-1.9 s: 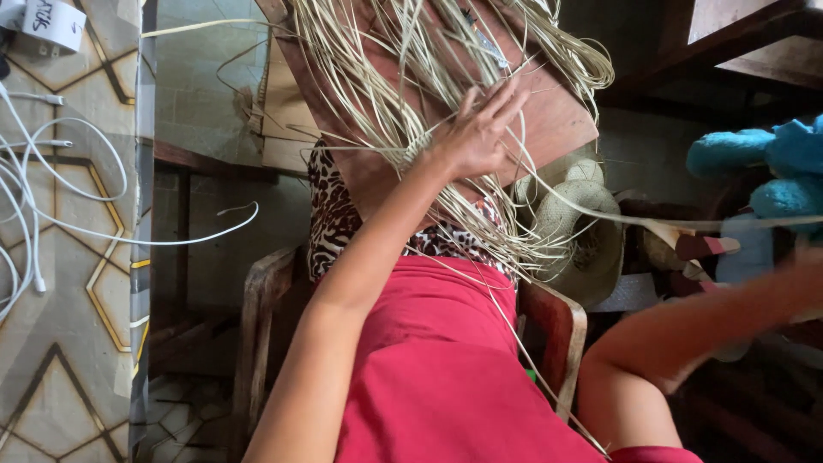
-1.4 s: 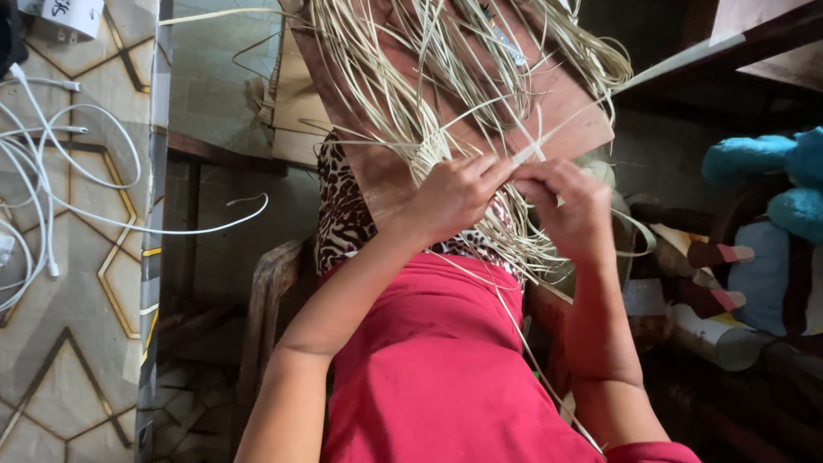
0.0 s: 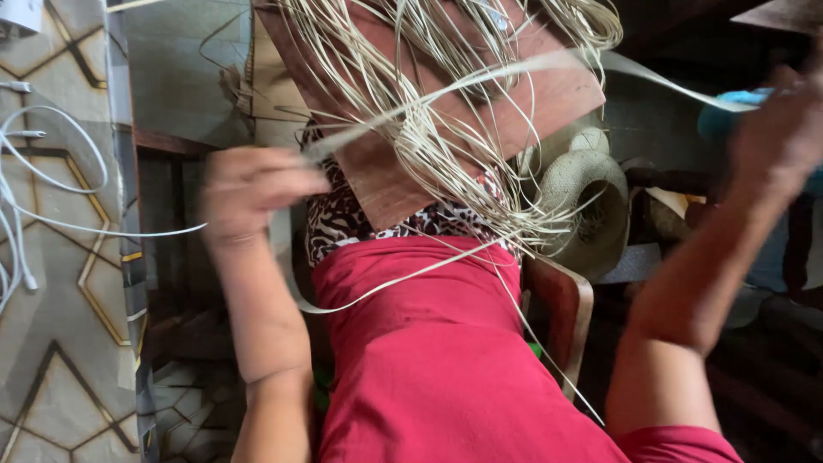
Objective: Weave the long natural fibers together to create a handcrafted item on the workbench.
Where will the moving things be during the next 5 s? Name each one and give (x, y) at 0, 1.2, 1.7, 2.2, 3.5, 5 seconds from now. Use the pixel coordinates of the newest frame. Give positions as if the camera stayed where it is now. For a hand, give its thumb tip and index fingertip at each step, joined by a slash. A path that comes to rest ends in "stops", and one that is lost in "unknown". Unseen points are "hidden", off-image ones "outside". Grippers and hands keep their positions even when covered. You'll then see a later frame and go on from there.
partly woven bundle of pale fibers: (418, 135) (404, 131) (411, 129) (396, 134) (394, 139) (402, 134)
long pale fiber strand: (482, 77) (561, 86) (569, 75) (554, 60) (532, 53) (527, 53)
left hand: (311, 187)/(321, 185) (402, 128)/(396, 116) (399, 119)/(397, 114) (384, 127)/(384, 140) (390, 132)/(395, 134) (406, 134)/(405, 136)
right hand: (756, 95)/(766, 13) (421, 108)/(420, 106) (419, 105)/(415, 102) (448, 58)/(442, 72) (398, 160)/(405, 160) (400, 123)/(400, 119)

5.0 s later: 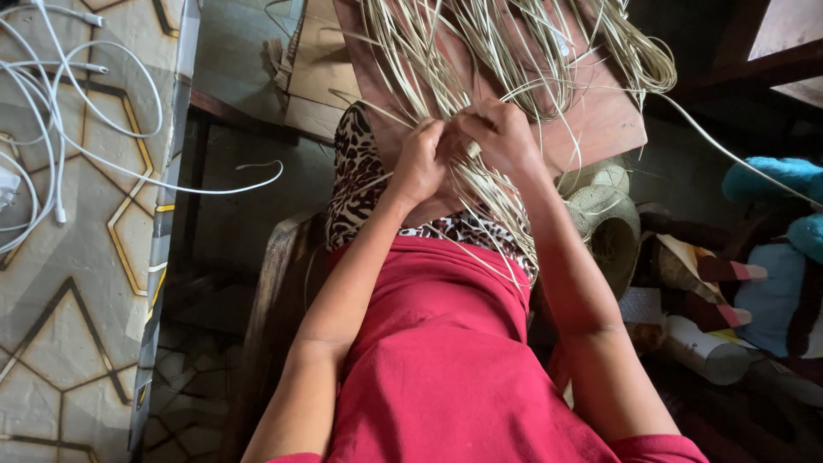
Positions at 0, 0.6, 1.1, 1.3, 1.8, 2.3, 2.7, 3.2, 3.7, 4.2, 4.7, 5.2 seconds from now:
left hand: (459, 142)/(457, 144) (457, 138)/(459, 142) (459, 137)/(454, 143) (462, 136)/(457, 140) (460, 132)/(459, 137) (460, 136)/(459, 147) (461, 132)/(450, 147) (464, 129)/(458, 138) (452, 138)/(453, 149) (454, 131)/(457, 146) (464, 136)/(461, 141) (474, 128)/(473, 128)
right hand: (460, 130)/(460, 127) (458, 118)/(459, 123) (469, 149)/(478, 152) (472, 148)/(486, 148) (470, 144)/(486, 149) (467, 115)/(475, 126) (470, 152)/(483, 145) (474, 154)/(485, 151) (462, 126)/(472, 131) (465, 110)/(473, 111) (503, 140)/(535, 88) (473, 183)/(485, 169)

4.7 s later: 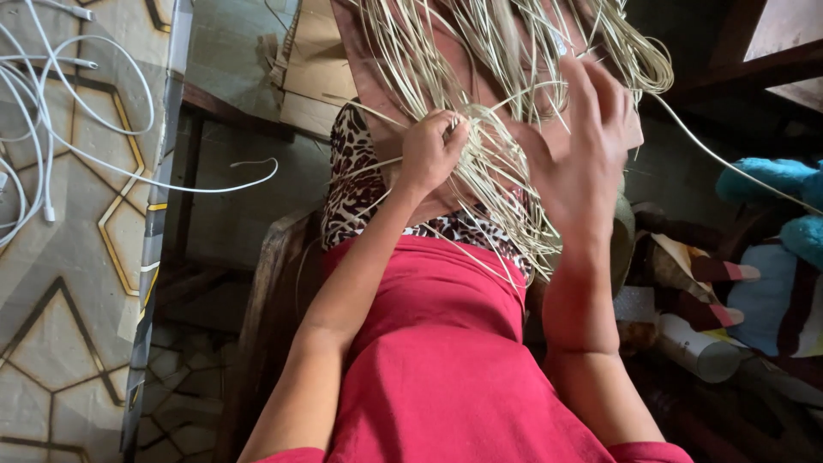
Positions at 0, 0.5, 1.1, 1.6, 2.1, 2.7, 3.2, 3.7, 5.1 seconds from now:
partly woven bundle of pale fibers: (473, 135) (473, 141) (483, 146) (482, 142) (488, 144) (500, 150) (573, 138) stops
long pale fiber strand: hidden hidden hidden hidden hidden hidden hidden (566, 104) (643, 65)
left hand: (464, 130)/(460, 135) (473, 122)/(473, 122) outside (463, 140)/(447, 147) (458, 137)/(448, 142) outside (435, 34)/outside (526, 92)/(571, 67) (573, 107)/(609, 77)
right hand: (504, 133)/(537, 81) (472, 178)/(484, 164) (477, 178)/(478, 183) (471, 183)/(474, 181) (477, 241)/(510, 236) (473, 197)/(479, 154) (607, 122)/(602, 116) (559, 112)/(561, 107) (699, 120)/(677, 119)

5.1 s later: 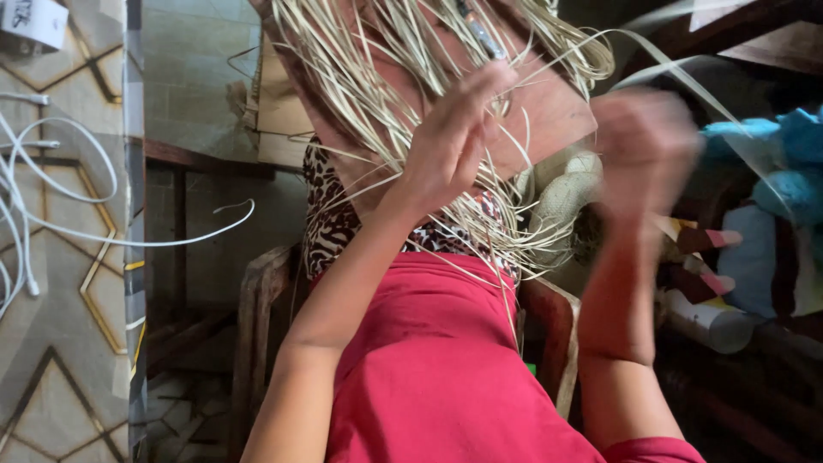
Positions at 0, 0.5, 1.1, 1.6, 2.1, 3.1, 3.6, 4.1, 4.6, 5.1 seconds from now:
partly woven bundle of pale fibers: (406, 161) (406, 161) (406, 161) (406, 161) (406, 161) (409, 149) (404, 152) (397, 158) (387, 158) (401, 160)
long pale fiber strand: (553, 62) (439, 67) (456, 76) (458, 71) (477, 114) (519, 61) (524, 52) (486, 55) (461, 81) (470, 85)
left hand: (488, 112)/(507, 80) (438, 163)/(440, 147) (443, 167)/(447, 158) (433, 157)/(430, 156) (414, 192)/(430, 193) (420, 157)/(413, 159) (414, 157)/(410, 155) (409, 160)/(410, 158) (410, 161)/(412, 159) (410, 151)/(412, 153)
right hand: (615, 104)/(596, 106) (441, 156)/(439, 149) (442, 151)/(443, 145) (435, 166)/(429, 159) (420, 197)/(426, 182) (428, 138)/(432, 139) (417, 142)/(430, 140) (402, 141)/(408, 145) (414, 179)/(411, 162) (435, 166)/(438, 155)

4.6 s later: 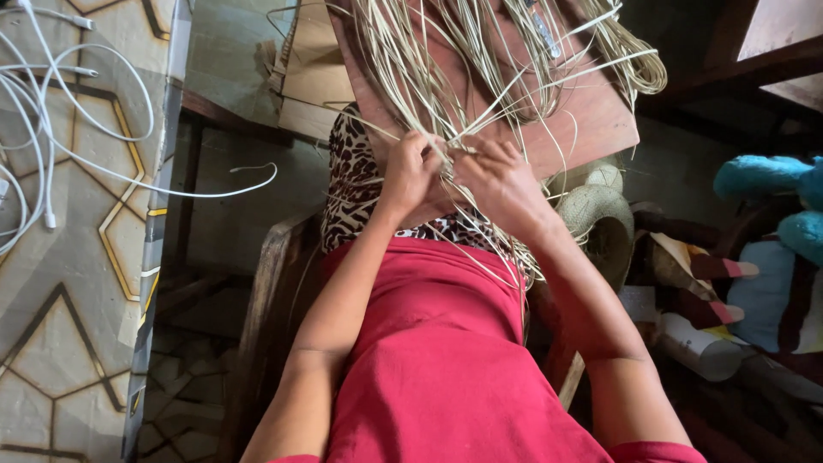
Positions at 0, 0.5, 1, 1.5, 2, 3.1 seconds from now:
left hand: (443, 156)/(445, 154) (445, 146)/(447, 148) (448, 144)/(449, 150) (448, 151)/(446, 152) (459, 146)/(460, 145) (457, 147)/(458, 148)
right hand: (451, 176)/(450, 158) (475, 166)/(479, 155) (460, 165)/(470, 167) (455, 142)/(462, 126) (455, 134)/(471, 137) (466, 164)/(472, 155)

